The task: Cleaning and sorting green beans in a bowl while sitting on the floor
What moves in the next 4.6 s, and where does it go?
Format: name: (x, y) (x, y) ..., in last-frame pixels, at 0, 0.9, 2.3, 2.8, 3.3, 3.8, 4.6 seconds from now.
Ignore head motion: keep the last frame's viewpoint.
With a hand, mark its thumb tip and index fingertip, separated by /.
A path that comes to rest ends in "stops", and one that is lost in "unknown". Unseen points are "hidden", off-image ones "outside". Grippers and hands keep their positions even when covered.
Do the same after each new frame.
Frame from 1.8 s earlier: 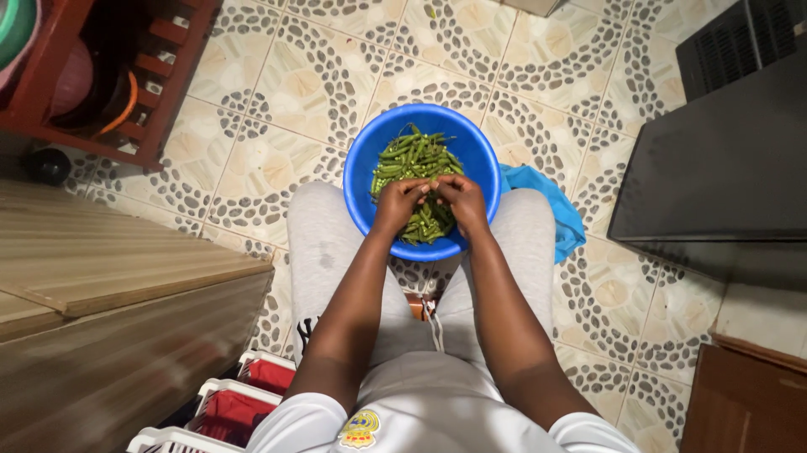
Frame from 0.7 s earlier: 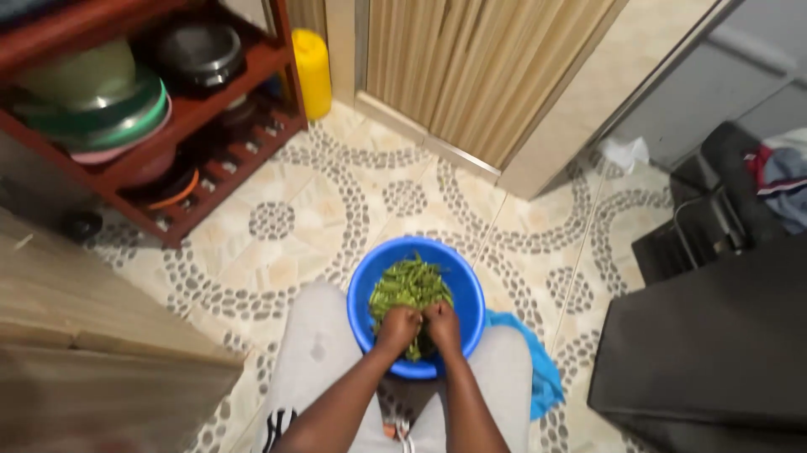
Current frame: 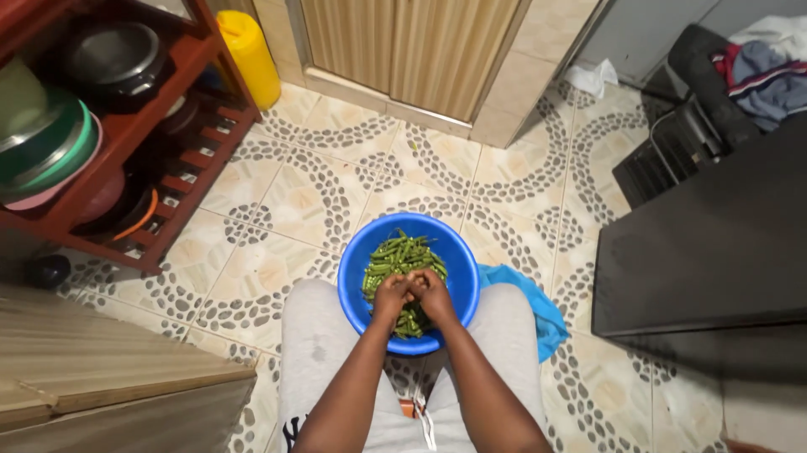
small bunch of green bean pods: (411, 281) (423, 283) (413, 285) (411, 284) (418, 296) (415, 286) (413, 281)
left hand: (412, 273)/(408, 277) (419, 288)/(413, 288) (413, 276)/(410, 272) (405, 277)/(403, 267) (420, 288)/(416, 284) (411, 285)/(410, 276) (406, 278)/(409, 272)
right hand: (410, 282)/(410, 272) (436, 271)/(430, 267) (418, 281)/(414, 292) (410, 288)/(413, 286) (421, 291)/(417, 295) (413, 292)/(419, 284) (425, 284)/(416, 276)

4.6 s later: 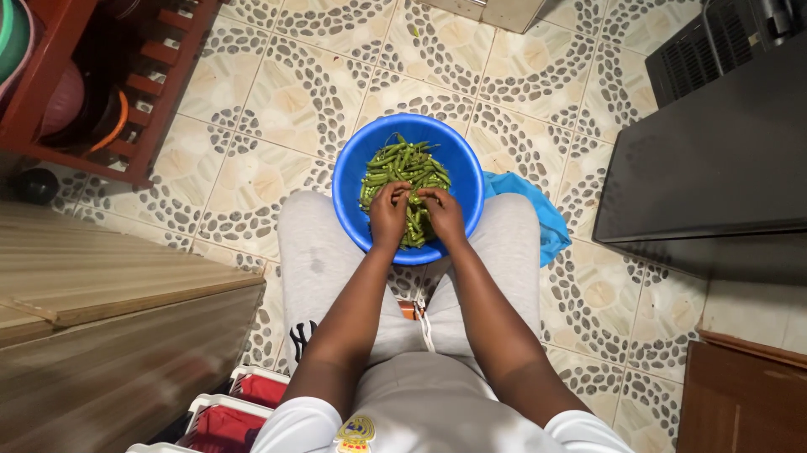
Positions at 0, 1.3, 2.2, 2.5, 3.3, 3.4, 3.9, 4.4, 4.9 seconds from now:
small bunch of green bean pods: (414, 194) (419, 199) (418, 200) (419, 194) (423, 196) (419, 193) (440, 199) (416, 194) (419, 191)
left hand: (406, 191)/(408, 184) (421, 192)/(417, 186) (414, 189)/(412, 189) (413, 190)/(411, 184) (406, 202)/(417, 185) (404, 202)/(415, 184) (404, 212)/(413, 204) (407, 192)/(408, 184) (412, 199)/(415, 193)
right hand: (426, 197)/(416, 188) (409, 205)/(413, 201) (411, 202)/(414, 202) (425, 194)/(418, 188) (426, 193)/(424, 188) (421, 193)/(421, 186) (445, 188)/(438, 184) (420, 187)/(423, 186) (415, 190)/(422, 190)

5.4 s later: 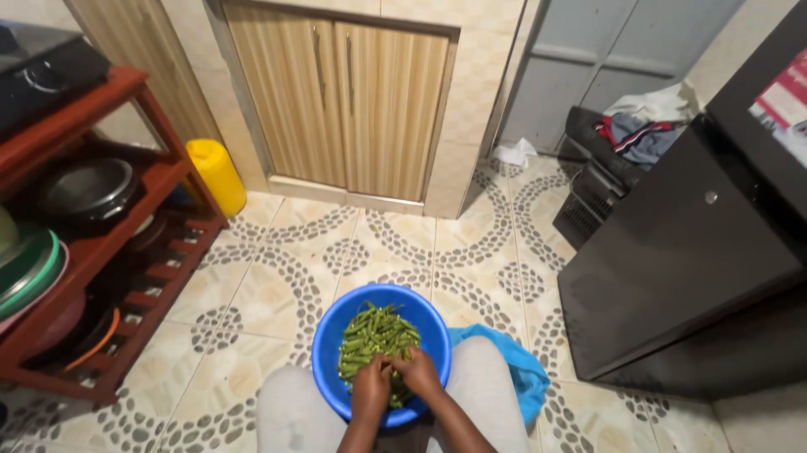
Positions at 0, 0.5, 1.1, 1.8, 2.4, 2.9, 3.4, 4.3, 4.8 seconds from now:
left hand: (389, 369)/(392, 364) (386, 357)/(387, 354) (384, 350)/(384, 350) (388, 352)/(394, 355) (387, 360)/(392, 364) (389, 365)/(394, 353) (375, 375)/(374, 364) (369, 348)/(373, 350) (384, 354)/(387, 352)
right hand: (391, 359)/(403, 365) (393, 352)/(398, 350) (390, 357)/(390, 352) (393, 337)/(397, 344) (393, 345)/(391, 351) (401, 339)/(398, 347) (400, 367)/(399, 354) (380, 355)/(378, 353) (388, 348)/(392, 351)

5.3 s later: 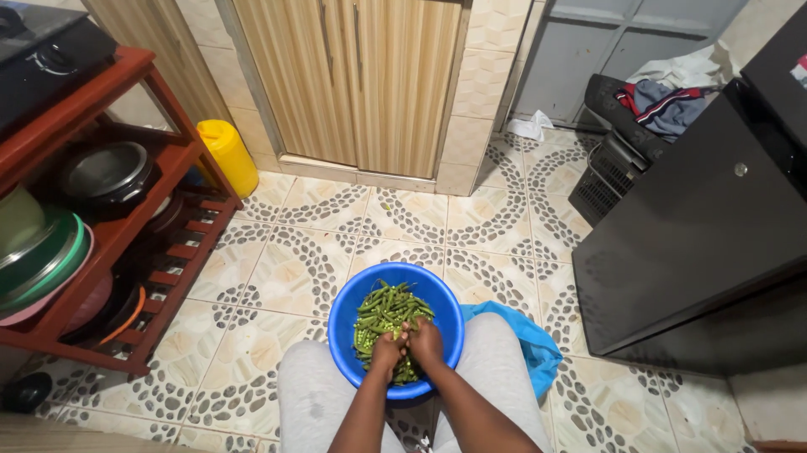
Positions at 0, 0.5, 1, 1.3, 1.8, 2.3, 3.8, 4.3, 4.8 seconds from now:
small bunch of green bean pods: (403, 332) (404, 335) (401, 334) (402, 332) (406, 328) (403, 331) (434, 322) (415, 334) (408, 334)
left hand: (407, 331)/(403, 338) (401, 332)/(402, 336) (395, 326)/(398, 326) (408, 325)/(399, 326) (396, 322)/(394, 330) (399, 321)/(403, 335) (406, 327)/(408, 324) stops
right hand: (409, 329)/(414, 331) (401, 333)/(412, 325) (408, 326)/(412, 326) (410, 324)/(410, 327) (402, 326)/(402, 322) (405, 329)/(409, 326) (426, 317)/(424, 323) (410, 331)/(415, 334) (413, 331)/(414, 332)

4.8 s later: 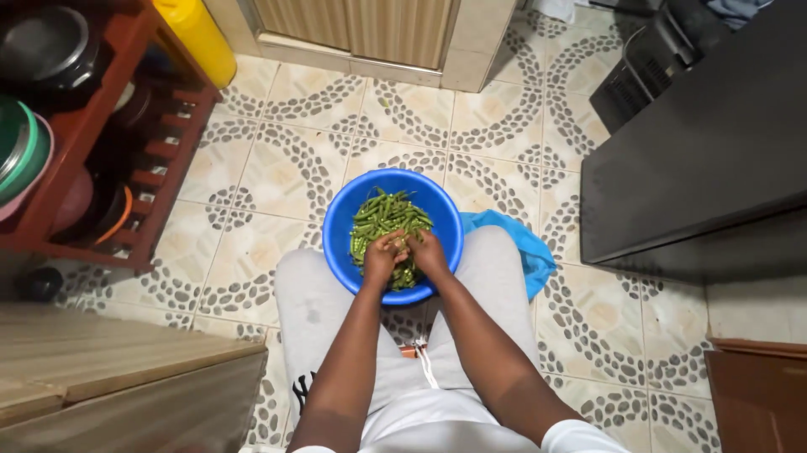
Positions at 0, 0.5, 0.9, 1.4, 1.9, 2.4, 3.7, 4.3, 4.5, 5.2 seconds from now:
small bunch of green bean pods: (402, 243) (435, 229) (422, 243) (414, 247) (405, 245) (410, 239) (434, 221) (415, 233) (406, 236) (406, 240)
left hand: (400, 243)/(402, 234) (400, 260)/(403, 253) (390, 256)/(389, 254) (392, 248)/(392, 248) (400, 245)/(400, 243) (404, 245)/(406, 240) (400, 249)/(404, 241) (397, 246)/(405, 245) (399, 238)/(402, 232) (404, 235)/(405, 232)
right hand: (408, 240)/(408, 241) (430, 226)/(425, 229) (424, 222)/(420, 234) (409, 243)/(410, 242) (399, 243)/(409, 238) (408, 235)/(411, 232) (426, 218)/(428, 230) (409, 227)/(421, 235) (402, 239)/(409, 238) (400, 245)/(409, 253)

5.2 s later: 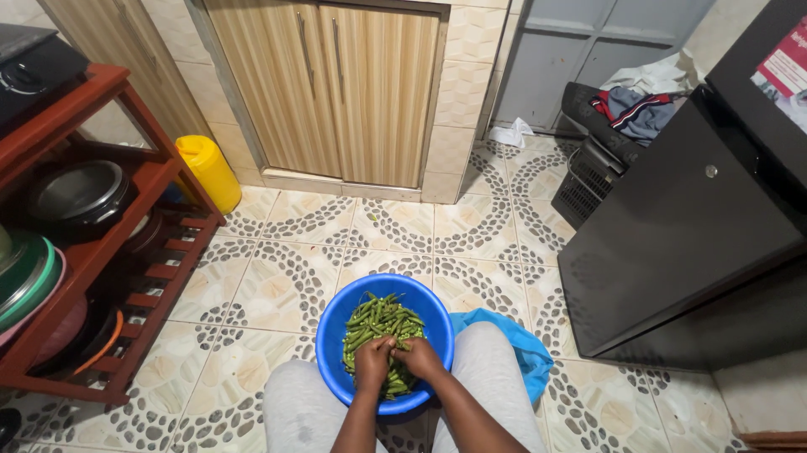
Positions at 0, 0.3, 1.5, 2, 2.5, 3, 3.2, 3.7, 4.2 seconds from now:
right hand: (390, 350)/(400, 358) (391, 352)/(404, 354) (392, 352)/(398, 361) (388, 349)/(392, 347) (391, 346)/(396, 343) (387, 353)/(392, 349) (393, 344)/(398, 343) (393, 345)/(400, 333) (391, 336)/(397, 343)

